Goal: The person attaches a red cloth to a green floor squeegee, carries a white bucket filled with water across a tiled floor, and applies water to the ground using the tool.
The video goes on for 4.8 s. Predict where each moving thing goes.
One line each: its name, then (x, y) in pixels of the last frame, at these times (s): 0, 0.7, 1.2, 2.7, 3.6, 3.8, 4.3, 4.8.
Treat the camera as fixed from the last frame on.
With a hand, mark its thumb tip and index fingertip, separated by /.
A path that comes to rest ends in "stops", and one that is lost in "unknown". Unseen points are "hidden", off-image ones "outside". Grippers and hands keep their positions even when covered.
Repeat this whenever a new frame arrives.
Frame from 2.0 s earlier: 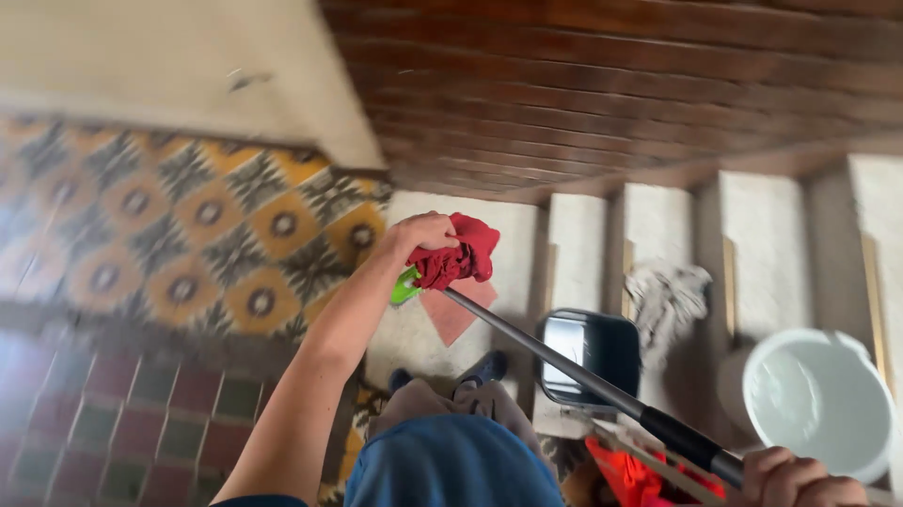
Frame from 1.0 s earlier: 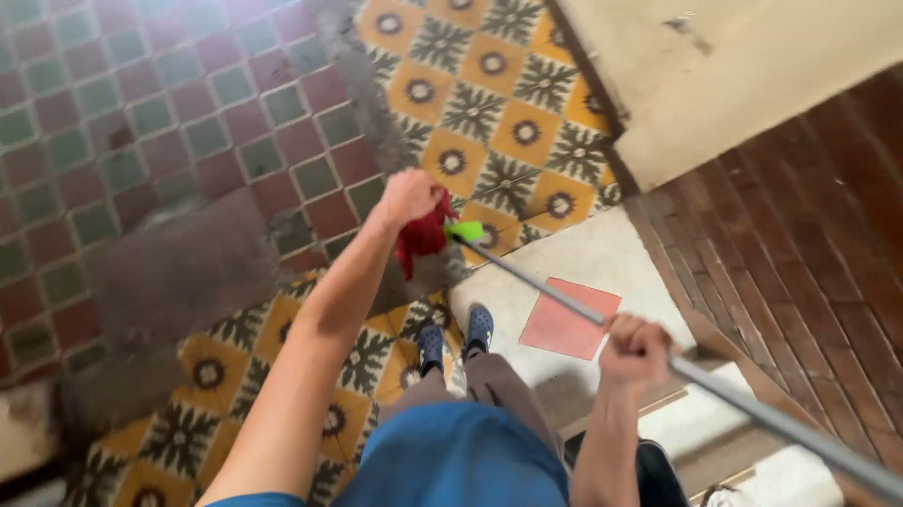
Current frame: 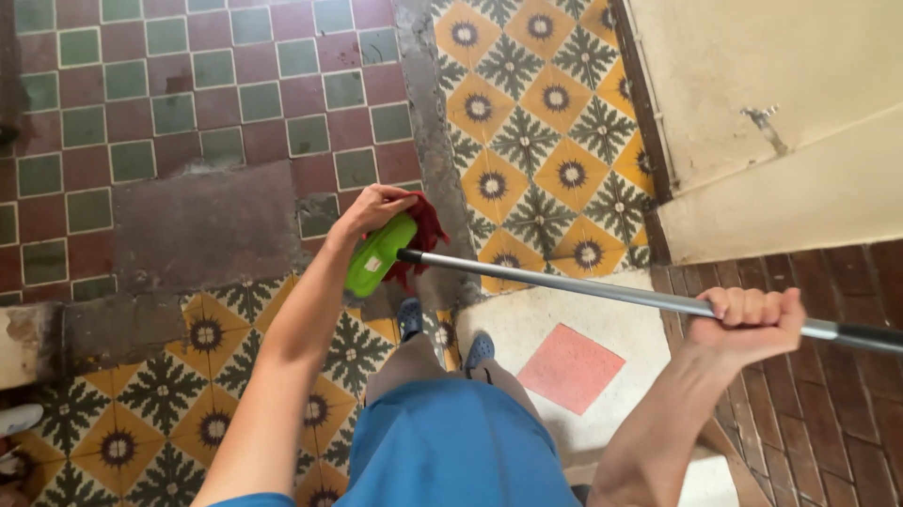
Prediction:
red cloth: (425, 225) (354, 157) (422, 154) (405, 94) (440, 45) (440, 33) (431, 31) (421, 50)
long-handled green floor brush: (621, 293) (550, 253) (576, 239) (616, 278) (487, 261) (482, 258) (487, 250) (490, 261)
left hand: (413, 198)/(416, 201) (292, 177)/(303, 174) (377, 167)/(382, 144) (427, 84)/(429, 114) (408, 102)/(400, 83) (411, 99)/(397, 57) (431, 42)/(428, 49) (422, 46)/(403, 55)
right hand: (792, 294)/(769, 332) (714, 304)/(676, 334) (715, 297)/(663, 330) (621, 285)/(611, 288) (466, 124)/(461, 151) (465, 112)/(456, 140) (465, 101)/(456, 128) (460, 123)/(457, 159)

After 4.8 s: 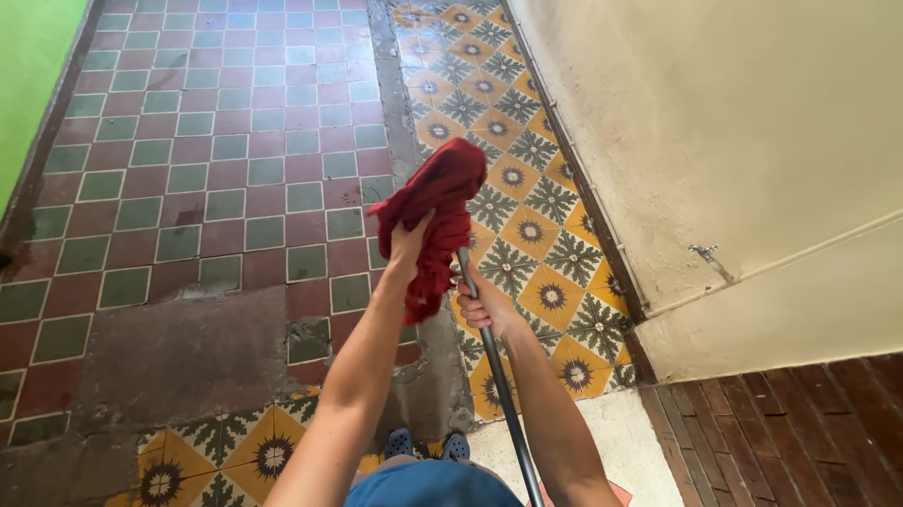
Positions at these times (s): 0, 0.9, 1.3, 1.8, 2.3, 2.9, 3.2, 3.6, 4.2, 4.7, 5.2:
red cloth: (437, 204) (407, 256) (431, 262) (441, 258) (370, 226) (360, 267) (347, 269) (345, 293) (388, 397) outside outside
long-handled green floor brush: (502, 387) (483, 395) (490, 382) (501, 367) (508, 374) (472, 377) (477, 379) (496, 326) (426, 335) (468, 467) outside
left hand: (441, 203)/(420, 207) (444, 255)/(412, 271) (457, 281)/(432, 281) (436, 265)/(425, 259) (341, 152)/(323, 155) (359, 264)/(377, 248) (348, 230)/(352, 234) (327, 239)/(330, 249) (379, 418)/(373, 419) outside outside
right hand: (470, 260)/(468, 291) (466, 381)/(476, 389) (482, 380)/(481, 401) (505, 383)/(505, 395) (509, 392)/(507, 386) (479, 392)/(478, 394) (480, 401)/(478, 393) (505, 351)/(502, 348) (436, 336)/(449, 346) (474, 448)/(485, 429) outside

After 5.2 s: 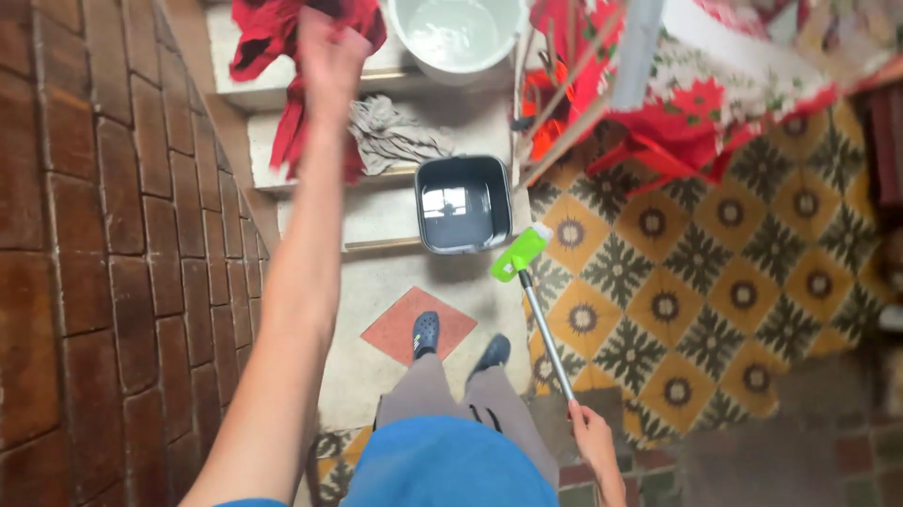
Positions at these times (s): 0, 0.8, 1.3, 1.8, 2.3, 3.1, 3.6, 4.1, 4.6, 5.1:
red cloth: (286, 49) (321, 48) (321, 48) (321, 48) (321, 48) (321, 48) (321, 48) (321, 48) hidden hidden
long-handled green floor brush: (562, 377) (642, 209) (354, 218) (311, 255) (371, 118) (384, 64) (336, 197) (374, 447) outside outside
white bucket: (454, 25) (454, 25) (454, 25) (454, 25) (454, 25) (453, 20) (430, 102) (408, 232) (338, 417) outside
left hand: (359, 50)/(326, 28) (679, 234)/(668, 172) (371, 209)/(375, 229) (348, 247)/(359, 265) (376, 131)/(378, 136) (388, 66)/(391, 73) (345, 199)/(356, 208) (384, 456)/(386, 449) outside outside
right hand: (573, 396)/(566, 420) (456, 240)/(479, 241) (412, 239)/(400, 238) (363, 86)/(353, 103) (432, 67)/(425, 81) (471, 84)/(487, 88) (469, 141)/(485, 134) (468, 237)/(454, 225) (390, 366)/(390, 365) outside

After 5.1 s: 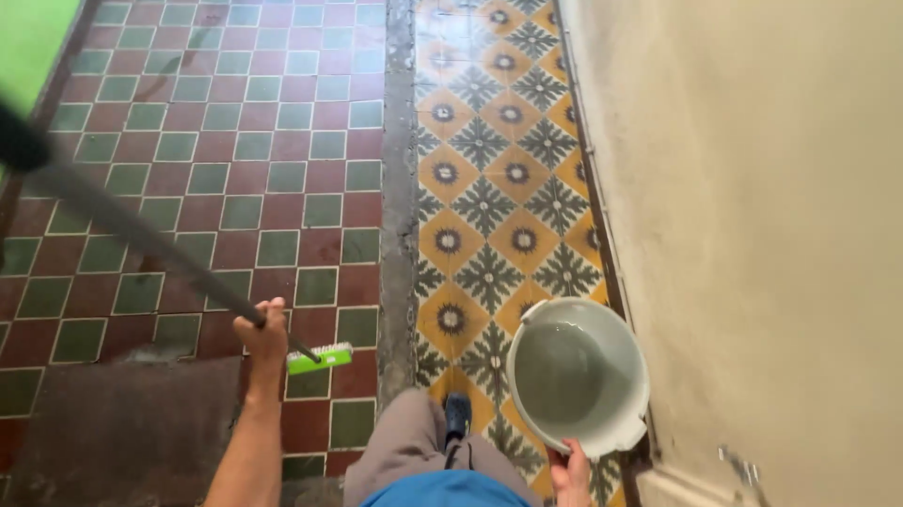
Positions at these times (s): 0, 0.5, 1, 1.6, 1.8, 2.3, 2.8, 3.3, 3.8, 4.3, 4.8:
long-handled green floor brush: (240, 307) (94, 225) (73, 8) outside outside outside outside outside stops
white bucket: (578, 377) (461, 212) (394, 85) (348, 5) (337, 8) (331, 34) (338, 39) (340, 34) (342, 40) stops
left hand: (276, 302)/(278, 322) (124, 202)/(134, 218) outside/(109, 12) outside outside outside outside outside stops
right hand: (563, 437)/(568, 436) (471, 263)/(477, 256) (407, 131)/(413, 127) (362, 38)/(370, 41) (348, 28)/(367, 43) (346, 42)/(362, 55) (354, 47)/(371, 56) (355, 44)/(373, 52) (358, 50)/(377, 54) stops

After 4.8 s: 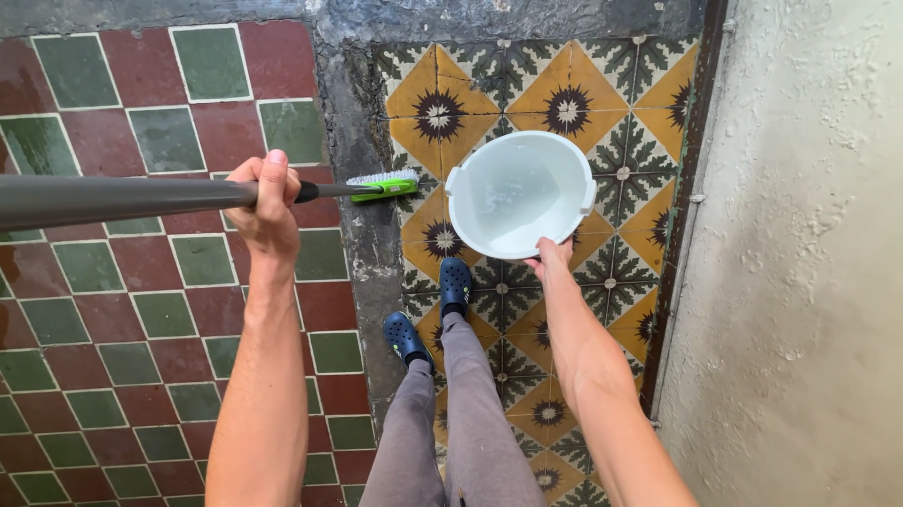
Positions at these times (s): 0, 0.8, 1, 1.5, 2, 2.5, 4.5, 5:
long-handled green floor brush: (237, 194) (254, 205) (288, 232) (274, 320) (226, 466) outside hidden hidden
white bucket: (519, 194) (597, 253) (616, 284) (610, 347) (554, 380) (501, 393) (510, 431) (509, 428)
left hand: (279, 147)/(282, 199) (262, 165)/(274, 193) (253, 201)/(260, 234) (207, 321)/(213, 353) outside outside unknown
right hand: (536, 246)/(570, 235) (595, 307)/(613, 296) (605, 334)/(619, 334) (596, 394)/(609, 389) (558, 433)/(574, 423) (517, 441)/(531, 428) (524, 472)/(545, 458) (520, 469)/(534, 461)

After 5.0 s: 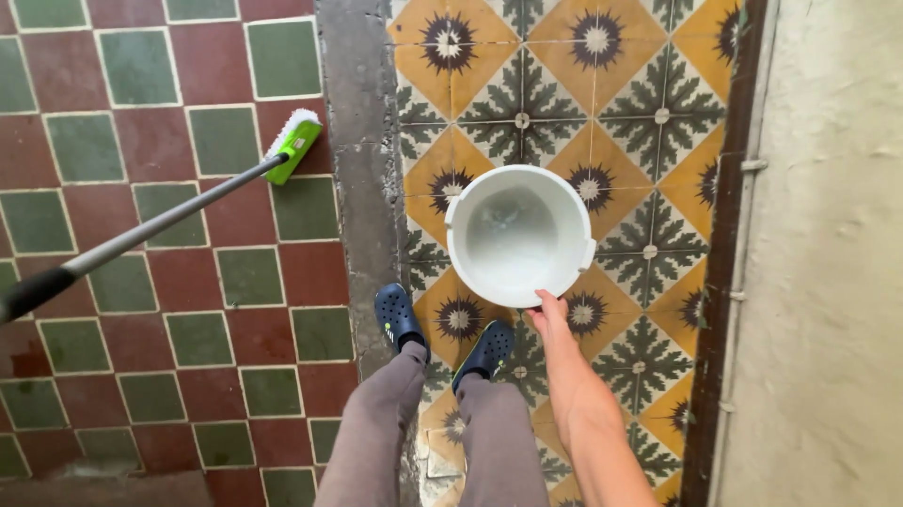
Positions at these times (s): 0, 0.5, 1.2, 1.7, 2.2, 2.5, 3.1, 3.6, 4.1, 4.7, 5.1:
long-handled green floor brush: hidden (54, 241) outside outside outside outside outside outside hidden hidden hidden
white bucket: (519, 237) (535, 251) stops
right hand: (536, 287)/(555, 290) (530, 268)/(547, 251) unknown

